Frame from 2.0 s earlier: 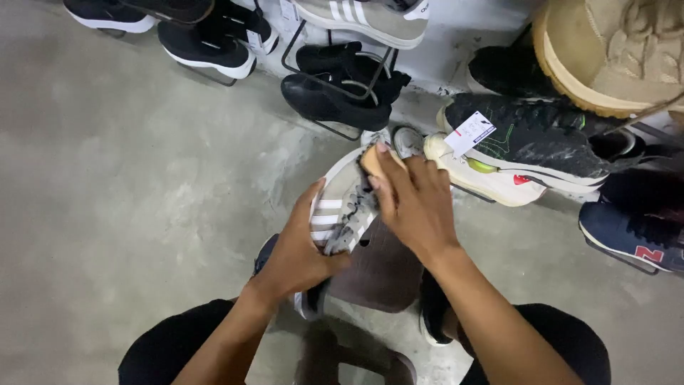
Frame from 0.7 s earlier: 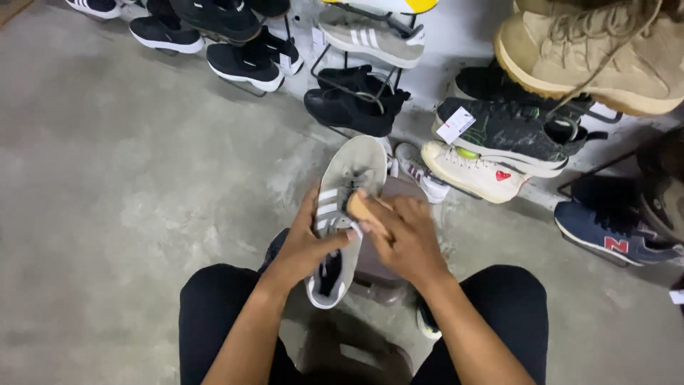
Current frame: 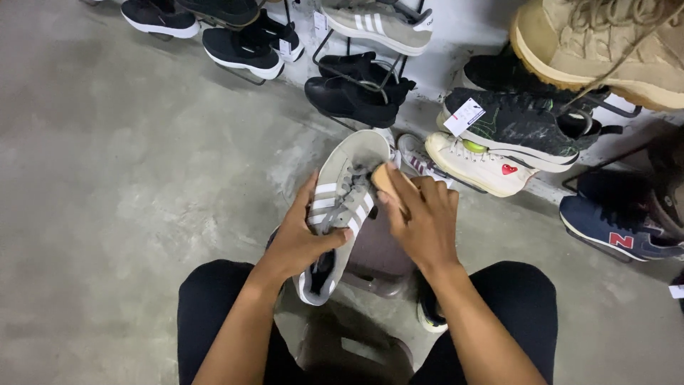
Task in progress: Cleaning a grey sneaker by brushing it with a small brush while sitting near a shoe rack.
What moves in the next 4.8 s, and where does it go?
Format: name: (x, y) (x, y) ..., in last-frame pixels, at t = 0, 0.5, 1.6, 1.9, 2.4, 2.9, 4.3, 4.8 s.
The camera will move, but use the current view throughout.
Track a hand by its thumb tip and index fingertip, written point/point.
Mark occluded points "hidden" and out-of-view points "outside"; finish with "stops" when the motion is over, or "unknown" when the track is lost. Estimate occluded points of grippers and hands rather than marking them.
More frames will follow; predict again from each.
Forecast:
grey sneaker with white stripes: (342, 212) (344, 215) (347, 226) (348, 222) (342, 220) (340, 222) (337, 207) (335, 204)
small wooden shoe brush: (390, 186) (389, 189) (412, 182) (405, 184) (394, 207) (378, 216) (373, 213) (379, 212)
left hand: (345, 232)/(313, 172) (349, 239)/(327, 175) (335, 218)/(337, 193) (329, 225)/(340, 214) (317, 227)/(334, 220) (312, 239)/(324, 227) (333, 224)/(310, 176) (331, 201)/(306, 174)
right hand: (384, 197)/(390, 169) (388, 201)/(391, 177) (407, 187)/(420, 158) (402, 191)/(413, 164) (392, 218)/(399, 184) (382, 229)/(383, 208) (373, 228)/(377, 202) (377, 226)/(380, 192)

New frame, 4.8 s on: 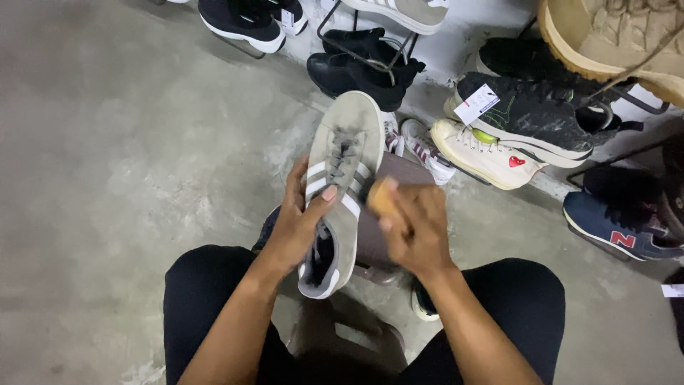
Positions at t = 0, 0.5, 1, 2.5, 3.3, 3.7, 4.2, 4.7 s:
small wooden shoe brush: (385, 203) (385, 191) (383, 198) (393, 182) (390, 208) (387, 208) (390, 193) (379, 216)
left hand: (335, 189)/(307, 158) (341, 188)/(312, 151) (353, 198)/(335, 169) (356, 214)/(322, 156) (359, 215)/(326, 157) (352, 204)/(322, 151) (347, 198)/(317, 153) (340, 202)/(314, 158)
right hand: (381, 218)/(387, 182) (385, 197)/(386, 167) (379, 204)/(383, 170) (391, 189)/(396, 160) (389, 215)/(387, 187) (386, 211)/(385, 179) (389, 201)/(396, 170) (376, 224)/(377, 193)

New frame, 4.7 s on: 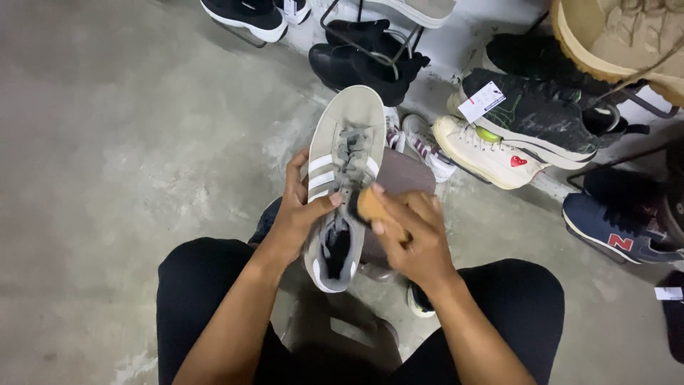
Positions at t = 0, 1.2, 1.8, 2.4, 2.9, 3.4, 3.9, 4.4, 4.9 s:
grey sneaker with white stripes: (343, 185) (346, 192) (345, 197) (348, 196) (340, 193) (291, 229) (288, 232) (294, 234) (302, 224)
small wooden shoe brush: (379, 213) (377, 202) (375, 226) (401, 193) (368, 235) (330, 254) (308, 293) (304, 297) (326, 258)
left hand: (339, 197)/(314, 151) (344, 199)/(325, 156) (338, 194)/(352, 176) (325, 195)/(342, 192) (338, 171)/(350, 185) (267, 227)/(295, 205) (262, 225)/(266, 224) (277, 212)/(304, 216) (293, 235)/(288, 198)
right hand: (376, 220)/(378, 189) (381, 204)/(387, 190) (369, 239)/(374, 202) (400, 204)/(407, 169) (361, 250)/(364, 220) (330, 267)/(331, 232) (309, 311)/(311, 266) (301, 317)/(305, 281) (328, 267)/(328, 232)

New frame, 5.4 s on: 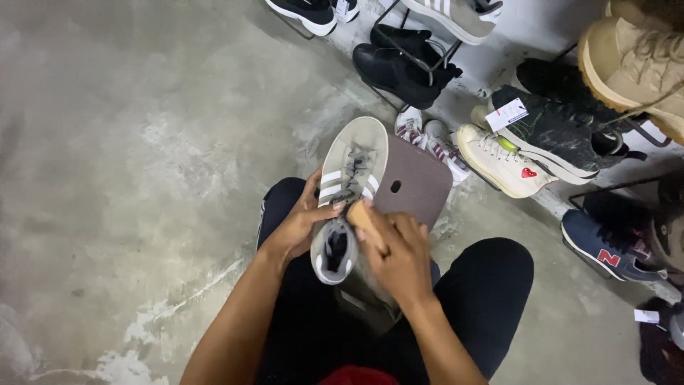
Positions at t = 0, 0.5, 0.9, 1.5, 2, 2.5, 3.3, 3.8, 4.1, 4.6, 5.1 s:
grey sneaker with white stripes: (346, 197) (347, 196) (344, 195) (340, 197) (336, 196) (336, 190) (355, 191) (355, 193) (354, 194) (352, 196) (363, 208)
small wooden shoe brush: (366, 224) (373, 219) (372, 220) (358, 240) (372, 228) (345, 272) (380, 237) (384, 239) (408, 239) (398, 223) (415, 214)
left hand: (347, 209)/(336, 167) (353, 207)/(337, 167) (350, 205)/(330, 165) (332, 188)/(323, 160) (323, 185)/(325, 162) (329, 176)/(330, 162) (359, 176)/(333, 177) (356, 176)/(323, 181) (350, 179)/(321, 184) (344, 183)/(323, 181) (370, 198)/(338, 178)
right hand: (366, 231)/(370, 205) (369, 225)/(375, 194) (372, 230)/(377, 198) (354, 249)/(364, 216) (369, 235)/(381, 207) (336, 290)/(345, 261) (369, 243)/(393, 216) (377, 247)/(394, 226) (405, 244)/(423, 222) (397, 227)/(406, 205) (405, 217)/(424, 208)

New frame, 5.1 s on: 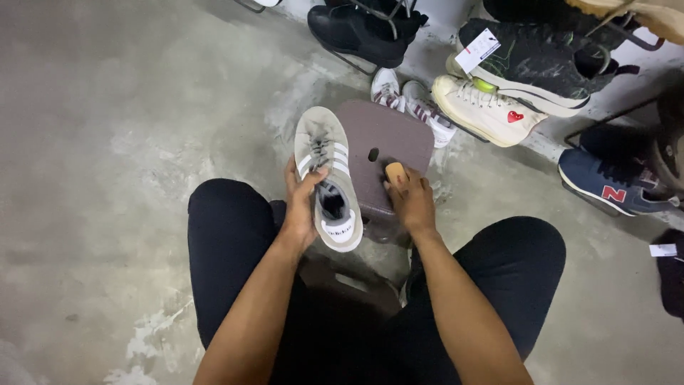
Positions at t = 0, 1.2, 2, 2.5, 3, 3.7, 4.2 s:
grey sneaker with white stripes: (328, 179) (365, 152) (292, 117) (298, 121) (290, 115) stops
small wooden shoe brush: (397, 180) hidden (393, 179) (368, 170) (355, 163) (359, 158) (357, 164)
left hand: (328, 164)/(298, 152) (360, 162)/(317, 169) (320, 117)/(275, 100) (323, 122)/(280, 110) (310, 114)/(277, 108) (305, 112)/(271, 106) (312, 106)/(249, 105)
right hand: (386, 184)/(406, 172) (416, 160)/(433, 147) (377, 194)/(386, 169) (370, 187)/(372, 149) (356, 183)/(345, 153) (359, 181)/(350, 154) (358, 185)/(353, 163)

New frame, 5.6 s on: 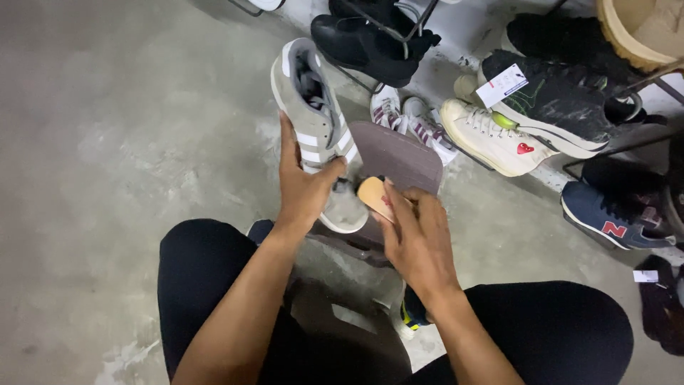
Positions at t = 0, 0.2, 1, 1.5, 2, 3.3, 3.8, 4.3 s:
grey sneaker with white stripes: (318, 136) (319, 136) (344, 150) (351, 163) (354, 171) (357, 168) (359, 168) (362, 179)
small wooden shoe brush: (381, 200) (375, 214) (386, 216) (385, 219) (386, 220) (395, 219) (394, 219) (389, 232)
left hand: (343, 163)/(278, 112) (344, 157)/(282, 111) (364, 169)/(325, 116) (363, 182)/(353, 139) (364, 191)/(351, 138) (367, 184)/(354, 143) (379, 161)/(359, 131) (380, 186)/(355, 147)
right hand: (378, 214)/(386, 185) (370, 233)/(374, 195) (386, 229)/(391, 207) (381, 231)/(385, 202) (381, 233)/(386, 202) (387, 234)/(399, 206) (389, 230)/(398, 202) (380, 245)/(386, 210)

